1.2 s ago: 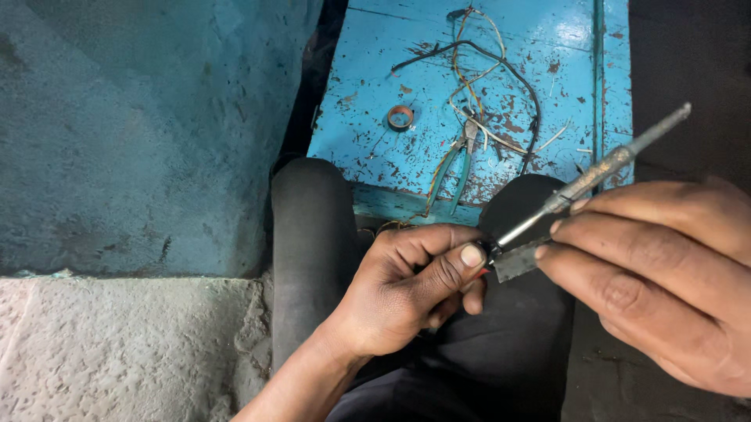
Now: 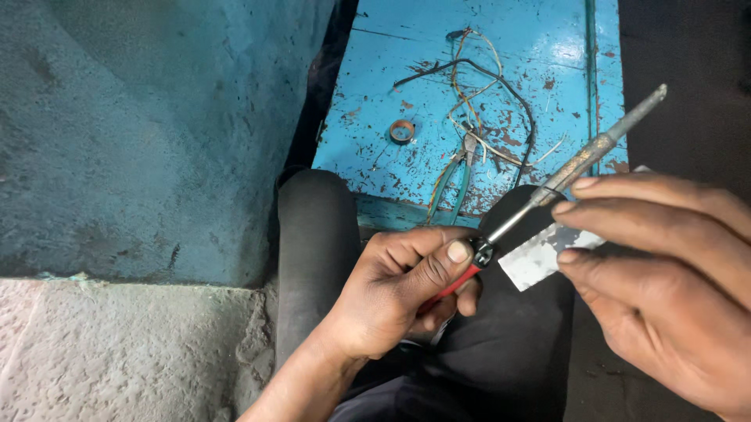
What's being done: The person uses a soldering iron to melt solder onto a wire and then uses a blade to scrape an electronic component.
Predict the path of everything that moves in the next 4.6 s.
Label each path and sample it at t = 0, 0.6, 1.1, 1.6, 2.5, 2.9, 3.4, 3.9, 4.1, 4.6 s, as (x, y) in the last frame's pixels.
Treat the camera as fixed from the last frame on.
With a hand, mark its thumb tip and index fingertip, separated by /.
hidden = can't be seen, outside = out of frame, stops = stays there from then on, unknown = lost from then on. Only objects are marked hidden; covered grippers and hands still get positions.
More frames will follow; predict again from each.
soldering iron with red handle: (537, 200) (551, 210) (551, 210) (540, 198) (544, 197) (540, 193) (528, 188) (539, 196) (546, 206) (550, 217)
flat metal blade: (561, 243) (557, 241) (546, 252) (523, 238) (553, 237) (514, 240) (541, 220) (550, 224) (551, 231) (551, 242)
left hand: (458, 244)/(477, 278) (468, 248)/(474, 290) (479, 249)/(486, 289) (473, 247)/(497, 242) (470, 240)/(486, 273) (479, 243)/(496, 232) (457, 231)/(468, 265) (459, 229)/(475, 262) (462, 234)/(479, 267) (473, 240)/(482, 274)
right hand: (552, 259)/(576, 255) (563, 278)/(563, 268) (556, 263)/(558, 258) (546, 241)/(552, 215) (555, 257)/(555, 254) (550, 236)/(540, 219) (534, 252)/(555, 248) (541, 270)/(544, 263) (552, 270)/(547, 267) (573, 292)/(547, 279)

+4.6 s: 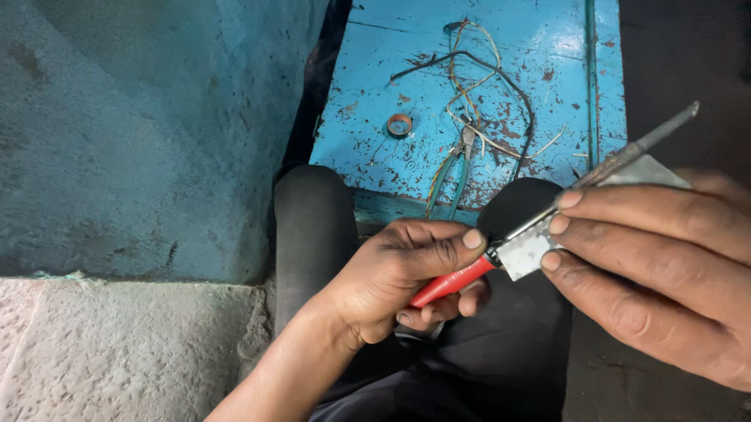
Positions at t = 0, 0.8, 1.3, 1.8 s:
soldering iron with red handle: (549, 209) (535, 182) (446, 162) (366, 186)
flat metal blade: (549, 234) (509, 227) (699, 239) (552, 363)
left hand: (471, 233)/(481, 268) (477, 237)/(486, 226) (416, 211)/(435, 204) (358, 230)/(345, 212)
right hand: (573, 284)/(545, 272) (523, 228)/(541, 219) (715, 227)/(723, 230) (542, 356)/(539, 354)

